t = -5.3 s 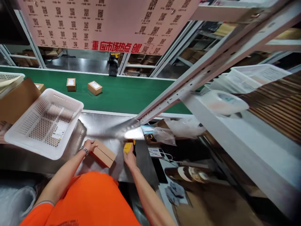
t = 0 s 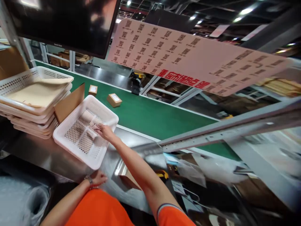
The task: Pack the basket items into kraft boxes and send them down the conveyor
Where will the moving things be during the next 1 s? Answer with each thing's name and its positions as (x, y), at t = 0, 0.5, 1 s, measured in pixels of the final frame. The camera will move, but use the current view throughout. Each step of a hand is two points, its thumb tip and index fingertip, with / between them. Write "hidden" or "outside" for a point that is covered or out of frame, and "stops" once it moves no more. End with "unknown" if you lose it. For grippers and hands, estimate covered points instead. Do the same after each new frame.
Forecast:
white shipping label: (98, 133) (128, 170) (145, 189)
right hand: (96, 131)/(96, 130) (131, 169)/(125, 172) (161, 214)/(151, 208)

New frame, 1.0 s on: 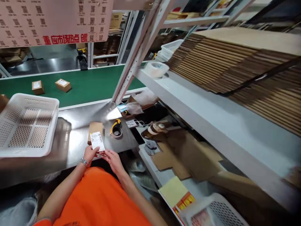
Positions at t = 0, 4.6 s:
white shipping label: (97, 142) (56, 73)
white plastic basket: (27, 126) (69, 110)
left hand: (101, 146)/(100, 147) (71, 139)/(52, 125)
right hand: (105, 150)/(102, 151) (101, 136)/(93, 134)

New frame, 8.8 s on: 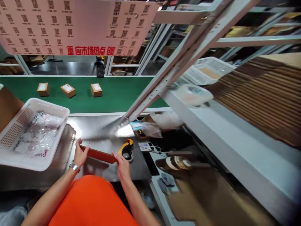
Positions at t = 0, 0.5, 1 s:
left hand: (87, 145)/(80, 138) (86, 153)/(86, 140) (89, 160)/(84, 147)
right hand: (115, 153)/(113, 153) (110, 157)/(107, 153) (100, 152)/(102, 149)

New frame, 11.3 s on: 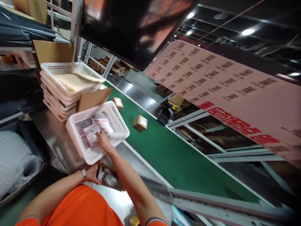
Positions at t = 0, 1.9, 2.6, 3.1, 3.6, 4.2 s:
small kraft box: (110, 177) (115, 184) (113, 189) (115, 191) (121, 199) (119, 197)
pink printed packets: (98, 131) (101, 132) (103, 162) (105, 182) stops
left hand: (102, 187)/(105, 164) (104, 193)/(110, 169) (103, 194)/(113, 174) (104, 189)/(111, 173) (109, 204)/(113, 186) (114, 195)/(112, 178)
right hand: (99, 140)/(97, 136) (109, 129)/(109, 130) unknown

